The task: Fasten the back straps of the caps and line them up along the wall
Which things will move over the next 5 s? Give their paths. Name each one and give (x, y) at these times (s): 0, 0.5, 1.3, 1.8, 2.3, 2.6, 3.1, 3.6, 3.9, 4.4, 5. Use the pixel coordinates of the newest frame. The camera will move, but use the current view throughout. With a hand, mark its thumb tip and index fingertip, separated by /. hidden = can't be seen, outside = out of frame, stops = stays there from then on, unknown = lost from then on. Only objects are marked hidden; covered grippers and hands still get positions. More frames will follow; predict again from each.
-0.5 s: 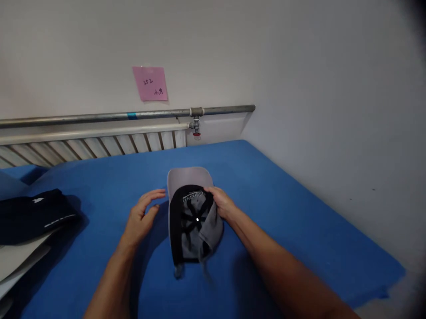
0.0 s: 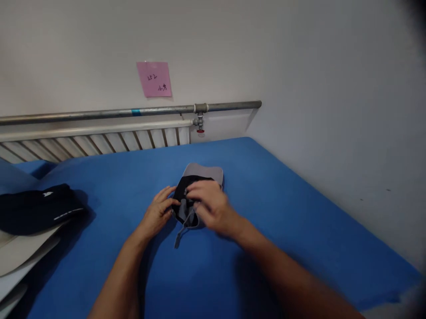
grey cap with white lettering: (196, 188) (194, 203) (189, 206) (189, 207) stops
left hand: (173, 210)/(181, 205) (172, 217)/(174, 220) (178, 219)/(179, 221) (178, 218)/(180, 219) (175, 217)/(177, 211) (176, 212)/(176, 211) (176, 211)/(178, 211) (179, 216)/(179, 219) (179, 216)/(179, 219) (178, 215)/(178, 217) (182, 217)/(182, 219)
right hand: (198, 204)/(187, 199) (189, 205)/(188, 212) (187, 214)/(175, 210) (184, 215)/(182, 217) (189, 204)/(186, 203) (188, 204)/(189, 204) (188, 212)/(188, 211) (188, 219)/(186, 218) (186, 215)/(185, 212) stops

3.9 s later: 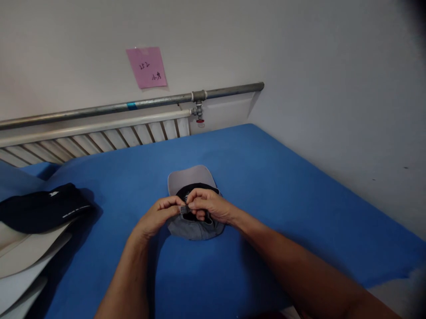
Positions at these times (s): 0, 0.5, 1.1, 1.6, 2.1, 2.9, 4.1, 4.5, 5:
left hand: (184, 207)/(184, 210) (182, 206)/(182, 209) (187, 209)/(187, 210) (183, 212)/(183, 210) (185, 209)/(181, 205) (189, 213)/(184, 205) (176, 206)/(173, 209) (166, 210)/(163, 209) (183, 209)/(182, 214)
right hand: (190, 206)/(189, 204) (190, 205)/(188, 201) (187, 204)/(187, 202) (192, 200)/(192, 201) (190, 206)/(191, 206) (188, 205)/(189, 204) (189, 209)/(184, 202) (189, 209)/(186, 201) (187, 213)/(181, 201)

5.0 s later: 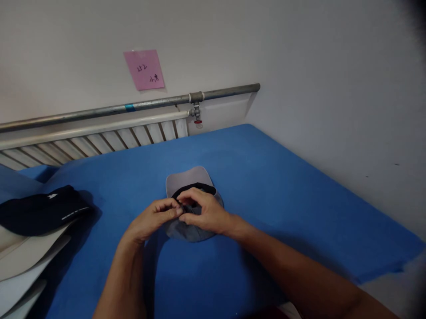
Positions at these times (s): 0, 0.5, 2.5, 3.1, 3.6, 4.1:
grey cap with white lettering: (192, 199) (193, 201) (188, 218) (192, 219) (190, 212) (191, 210)
left hand: (182, 209)/(180, 214) (182, 212)/(182, 209) (168, 191)/(174, 193) (160, 196)/(163, 189) (169, 188)/(173, 190) (167, 194)/(166, 193)
right hand: (186, 213)/(180, 201) (195, 209)/(188, 205) (204, 178)/(202, 184) (211, 170)/(206, 173) (202, 172)/(198, 170) (205, 172)/(201, 169)

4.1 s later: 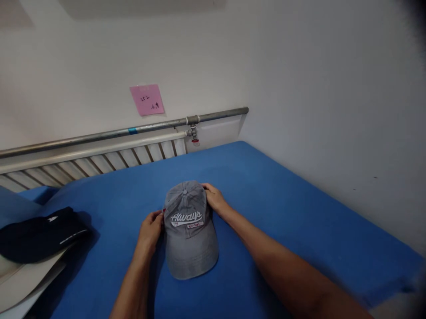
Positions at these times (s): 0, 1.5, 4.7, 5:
grey cap with white lettering: (189, 229) (185, 229) (192, 237) (194, 233)
left hand: (165, 213)/(164, 212) (157, 214)/(159, 215) unknown
right hand: (202, 189)/(198, 187) (208, 265)/(204, 269) (205, 189)/(200, 190) (207, 192)/(201, 188)

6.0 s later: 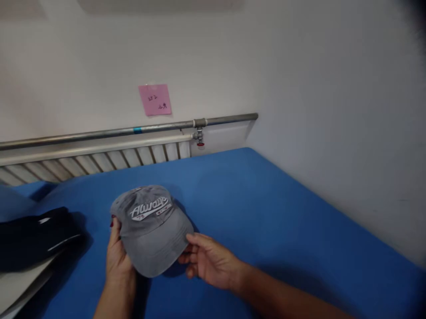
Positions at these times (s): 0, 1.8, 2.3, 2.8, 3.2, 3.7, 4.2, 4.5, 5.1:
grey cap with white lettering: (150, 227) (258, 158) stops
dark navy cap: (37, 239) (37, 239) (37, 239) (37, 239) (37, 239) (38, 234) (193, 176) (219, 214) (209, 224)
right hand: (186, 234)/(184, 243) (285, 166)/(282, 167) (260, 168)/(256, 168) (254, 177)/(254, 175) (229, 194)/(226, 194) (229, 195)/(226, 196) (236, 194)/(233, 193) (245, 189)/(237, 194) (226, 210)/(223, 204)

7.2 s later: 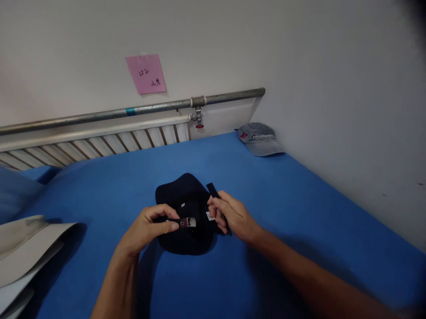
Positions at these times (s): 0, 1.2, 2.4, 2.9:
dark navy cap: (186, 213) (188, 212) (196, 234) (235, 280)
left hand: (178, 224)/(177, 220) (185, 229)/(190, 226) (167, 228)/(173, 228) unknown
right hand: (212, 198)/(207, 205) (202, 216)/(200, 217) (219, 201)/(218, 203) (262, 211)/(258, 221)

